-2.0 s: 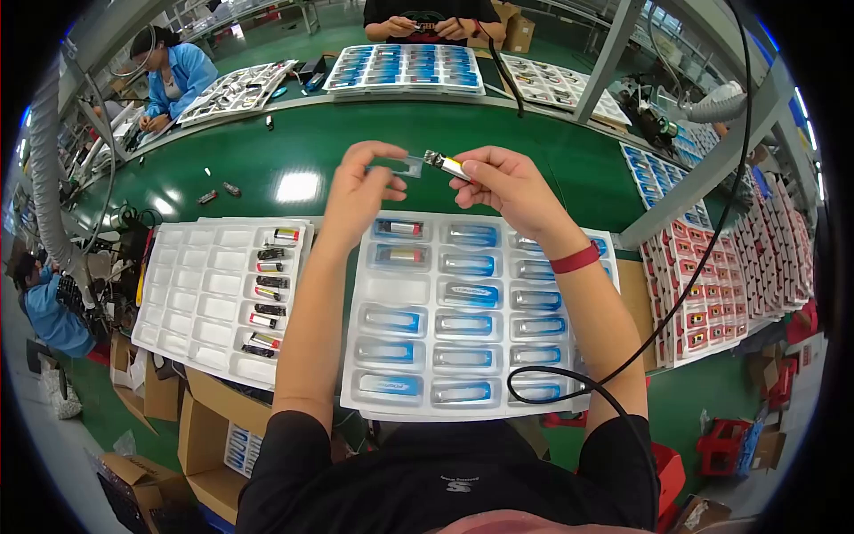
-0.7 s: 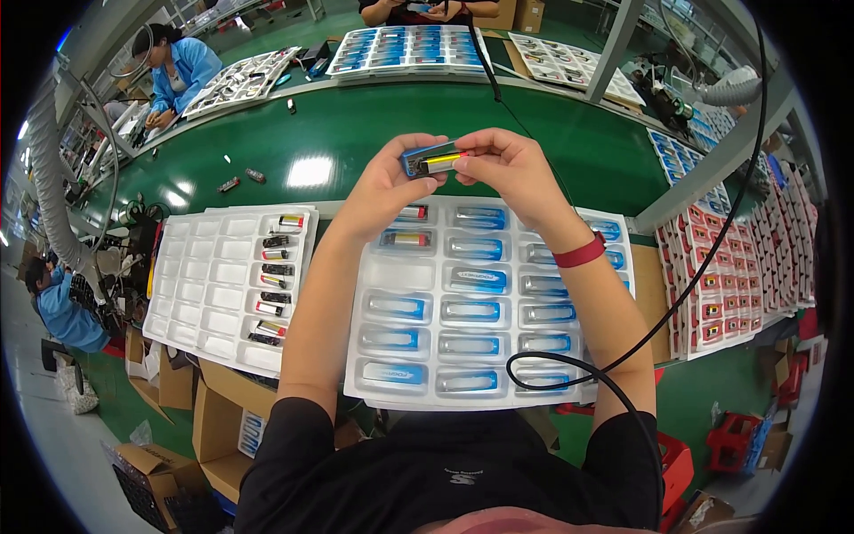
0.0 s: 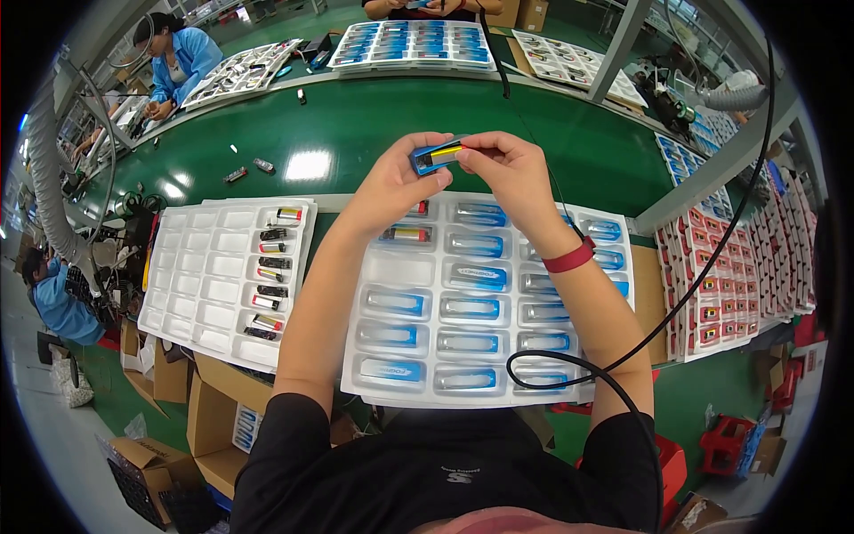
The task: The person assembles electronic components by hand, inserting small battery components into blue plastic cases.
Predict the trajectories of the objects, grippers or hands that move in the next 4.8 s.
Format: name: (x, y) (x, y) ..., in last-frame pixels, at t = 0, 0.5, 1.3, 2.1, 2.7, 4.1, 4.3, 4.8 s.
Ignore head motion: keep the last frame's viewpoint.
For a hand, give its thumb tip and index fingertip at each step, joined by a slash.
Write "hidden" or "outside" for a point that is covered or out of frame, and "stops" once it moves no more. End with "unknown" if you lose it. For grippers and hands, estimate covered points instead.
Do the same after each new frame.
blue translucent plastic case: (435, 156) (436, 150) (415, 157) (415, 274) stops
small battery component: (442, 156) (435, 161) (423, 169) (418, 271) stops
blue translucent plastic case: (394, 302) (394, 302) (394, 302) (394, 302) (394, 302) (405, 293) (402, 249) (426, 232)
small battery component: (264, 166) (264, 166) (264, 166) (369, 195) (448, 222) (455, 224) (455, 227) (439, 233)
left hand: (450, 176)/(449, 140) (419, 159)/(427, 136) (410, 153)/(416, 130) (306, 160)/(310, 152) (427, 247)/(434, 203) (391, 303)/(404, 280) (393, 262)/(394, 225) (424, 257)/(433, 210)
right hand: (464, 153)/(462, 143) (460, 162)/(453, 137) (437, 170)/(434, 147) (428, 251)/(422, 234) (460, 215)/(455, 205) (471, 212)/(463, 204) (477, 211)/(466, 203) (466, 224)/(461, 209)

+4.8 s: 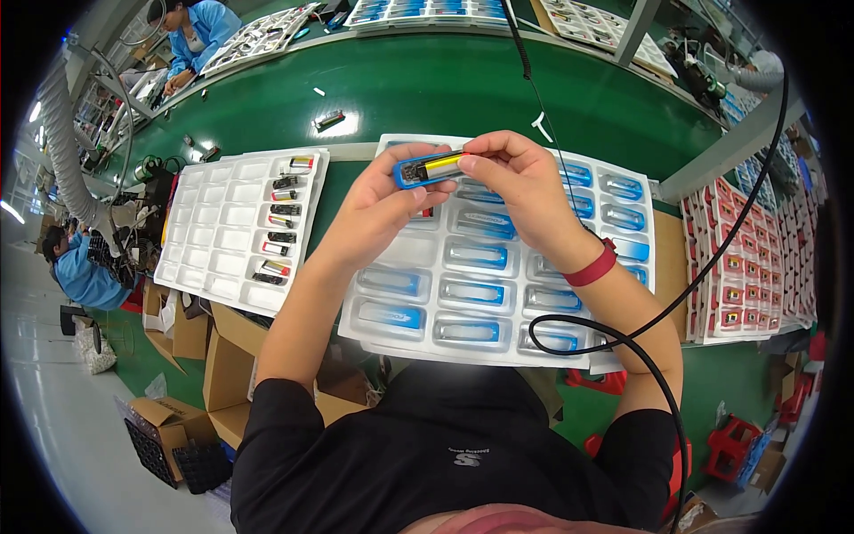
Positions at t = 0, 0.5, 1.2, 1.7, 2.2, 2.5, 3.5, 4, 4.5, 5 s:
blue translucent plastic case: (427, 170) (429, 172) (427, 172) (413, 230) (398, 245) stops
small battery component: (435, 167) (433, 170) (424, 206) (419, 229) (403, 247) stops
blue translucent plastic case: (390, 280) (390, 280) (390, 280) (390, 280) (390, 280) (390, 280) (396, 281) (361, 222) (390, 200) (403, 195)
small battery component: (330, 119) (330, 119) (330, 119) (370, 104) (388, 98) (431, 154) (399, 229) (401, 186) (399, 193) (396, 196)
left hand: (424, 196)/(436, 149) (434, 197)/(440, 149) (413, 194)/(425, 168) (387, 144)/(397, 122) (383, 108)/(378, 110) (403, 144)/(422, 161) (386, 295)/(392, 281) (349, 235)/(343, 189) (387, 214)/(388, 180) (413, 212)/(412, 167)
right hand: (469, 163)/(465, 148) (460, 167)/(458, 157) (465, 181)/(457, 146) (436, 229)/(436, 216) (433, 247)/(435, 239) (437, 167)/(433, 120) (426, 231)/(416, 218) (431, 196)/(421, 186) (443, 182)/(435, 168) (440, 183)/(439, 170)

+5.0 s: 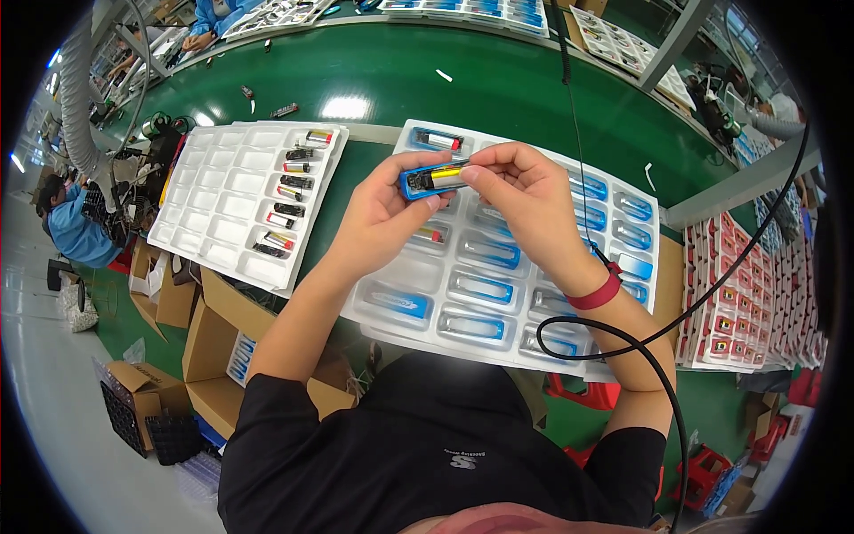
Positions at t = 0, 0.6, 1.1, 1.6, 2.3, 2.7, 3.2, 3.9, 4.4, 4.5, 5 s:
blue translucent plastic case: (431, 180) (426, 168) (421, 189) (409, 256) (404, 263) stops
small battery component: (438, 178) (433, 172) (423, 216) (414, 255) (410, 264) stops
blue translucent plastic case: (396, 302) (396, 302) (396, 302) (396, 302) (396, 302) (396, 302) (396, 302) (396, 302) (410, 312) (410, 304) (407, 173)
small battery component: (284, 109) (284, 109) (284, 109) (284, 109) (400, 91) (468, 189) (477, 204) (461, 224) (473, 196) (468, 197) (455, 187)
left hand: (437, 199)/(443, 155) (421, 187)/(436, 148) (405, 201)/(423, 169) (356, 128)/(365, 111) (366, 102)/(375, 96) (436, 173)/(465, 176) (418, 250)/(425, 227) (423, 232)/(433, 220) (397, 313)/(423, 292) (389, 301)/(420, 278) (387, 191)/(405, 156)
right hand: (470, 175)/(469, 162) (461, 186)/(454, 155) (465, 200)/(451, 169) (445, 254)/(444, 243) (441, 215)/(439, 184) (466, 183)/(456, 165) (477, 188)/(471, 177) (462, 216)/(456, 204) (487, 191)/(477, 175) (485, 193)/(475, 177) (494, 183)/(487, 164)

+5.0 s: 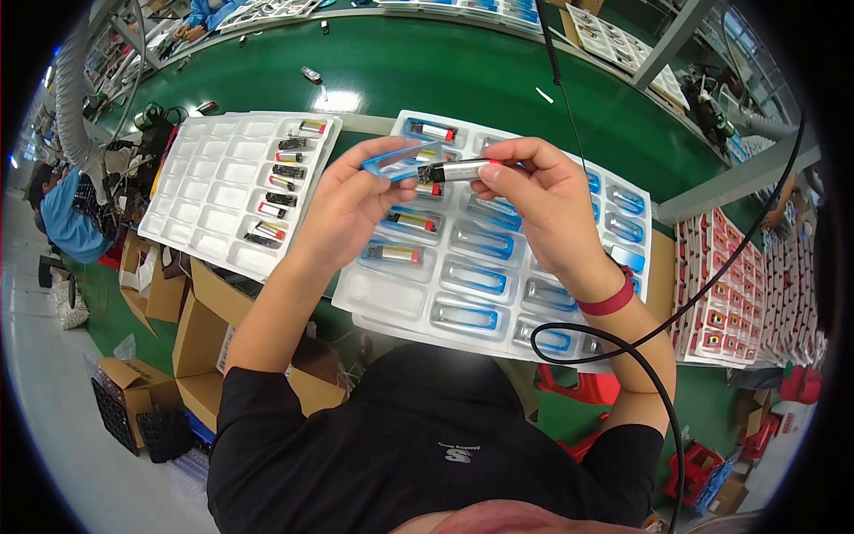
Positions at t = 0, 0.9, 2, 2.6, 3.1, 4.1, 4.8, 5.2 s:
blue translucent plastic case: (402, 160) (431, 177) (389, 302) stops
small battery component: (454, 171) (442, 177) hidden (392, 299) stops
small battery component: (311, 75) (311, 75) (311, 75) (311, 75) (390, 65) (551, 70) (539, 72) (525, 71)
left hand: (382, 178)/(401, 143) (424, 191)/(439, 160) (375, 308)/(397, 287) (379, 122)/(399, 108) (380, 76)/(380, 67) (520, 112)/(531, 106) (513, 113)/(528, 109) (520, 114)/(529, 102)
right hand: (491, 171)/(484, 152) (465, 181)/(464, 157) (505, 242)/(499, 218) (634, 161)/(629, 152) (629, 177)/(625, 169) (547, 110)/(543, 97) (539, 113)/(538, 103) (540, 124)/(543, 102)

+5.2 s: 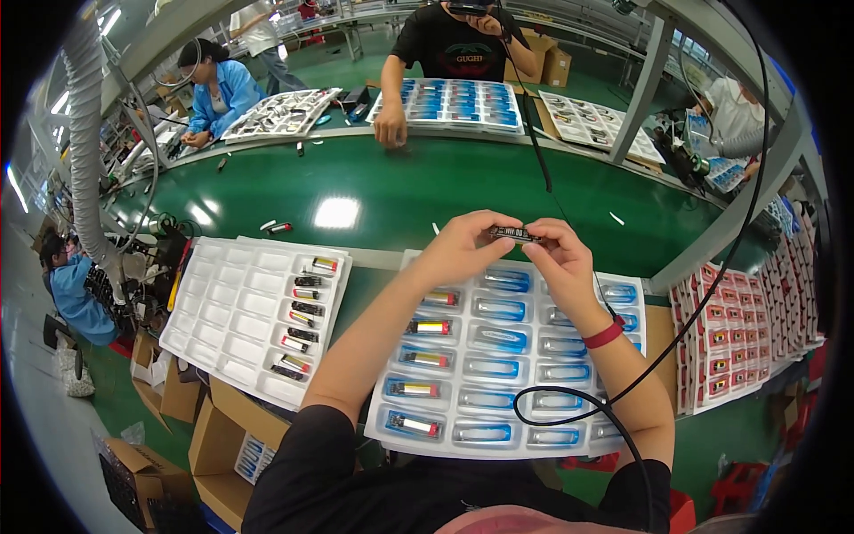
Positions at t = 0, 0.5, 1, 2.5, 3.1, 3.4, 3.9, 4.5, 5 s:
blue translucent plastic case: (504, 280) (504, 280) (504, 280) (503, 234) (509, 237) (506, 238) (507, 235) (509, 231) (514, 236)
left hand: (512, 243)/(519, 227) (511, 247)/(518, 235) (508, 243)/(512, 227) (502, 247)/(517, 218) (505, 243)/(520, 221) (499, 239)/(516, 224) (497, 250)/(518, 221) (502, 236)/(517, 220) (498, 244)/(510, 230)
right hand: (530, 249)/(531, 228) (529, 253)/(529, 238) (532, 240)/(530, 228) (527, 240)/(524, 226) (539, 232)/(530, 226) (536, 235)/(528, 228) (534, 239)/(531, 229) (528, 239)/(533, 224) (530, 248)/(531, 229)

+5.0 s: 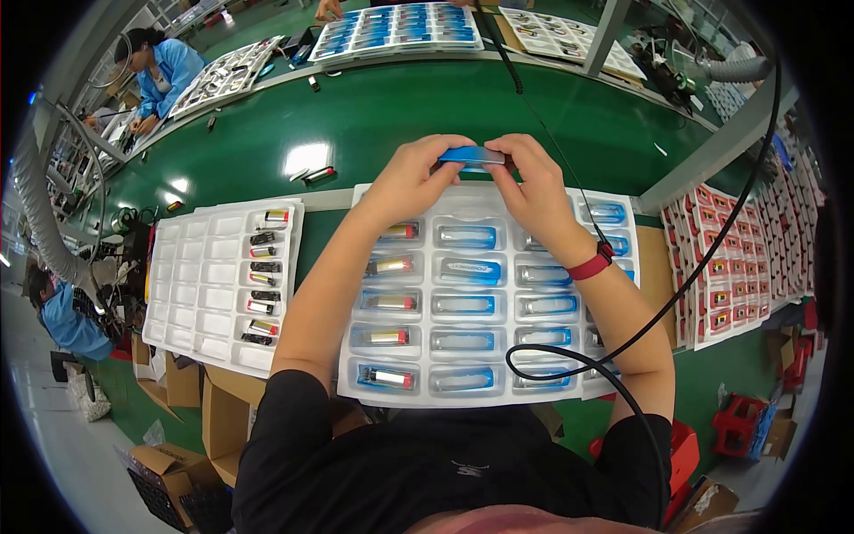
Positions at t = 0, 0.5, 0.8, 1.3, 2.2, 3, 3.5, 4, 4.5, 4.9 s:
blue translucent plastic case: (471, 156) (463, 166) (460, 199) stops
small battery component: (468, 171) (465, 188) (463, 197) stops
blue translucent plastic case: (467, 236) (467, 236) (467, 236) (467, 236) (467, 236) (448, 178) (450, 156) (453, 151) (459, 155) (447, 164)
small battery component: (320, 174) (320, 174) (359, 162) (412, 149) (506, 161) (491, 150) (476, 159) (480, 162) hidden hidden
left hand: (454, 167)/(467, 150) (443, 173)/(462, 151) (348, 158)/(354, 134) (402, 160)/(405, 150) (450, 202)/(448, 185) (443, 188)/(456, 164) (443, 171)/(452, 139) (454, 165)/(469, 139) (446, 166)/(459, 145) (442, 179)/(450, 165)
right hand: (491, 167)/(490, 146) (486, 179)/(478, 158) (482, 197)/(478, 189) (469, 180)/(466, 157) (506, 151)/(502, 144) (500, 149)/(495, 138) (483, 162)/(480, 146) (479, 166)/(479, 141) (480, 166)/(481, 142) (471, 177)/(471, 150)

